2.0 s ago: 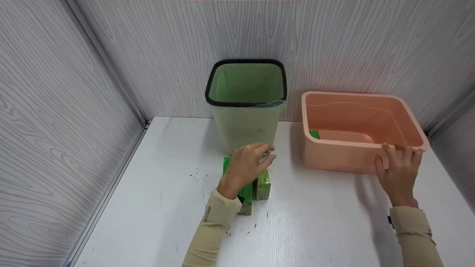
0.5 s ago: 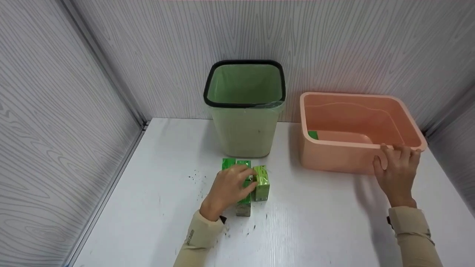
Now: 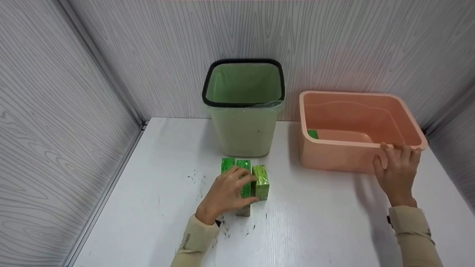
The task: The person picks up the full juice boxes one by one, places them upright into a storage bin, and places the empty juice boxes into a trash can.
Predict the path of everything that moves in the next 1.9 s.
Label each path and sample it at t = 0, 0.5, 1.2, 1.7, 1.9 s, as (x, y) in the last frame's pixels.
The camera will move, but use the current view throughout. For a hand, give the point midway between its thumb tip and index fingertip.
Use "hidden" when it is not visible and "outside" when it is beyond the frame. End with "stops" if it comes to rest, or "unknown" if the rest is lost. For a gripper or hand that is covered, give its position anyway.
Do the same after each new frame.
green pineapple juice box: (244, 202) (244, 200) (245, 190) stops

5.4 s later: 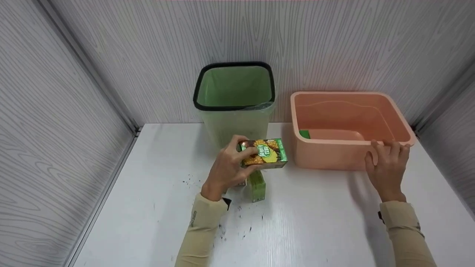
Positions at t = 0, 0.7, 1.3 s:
green pineapple juice box: (263, 154) (277, 143) (287, 137)
left hand: (257, 156) (270, 147) (278, 139)

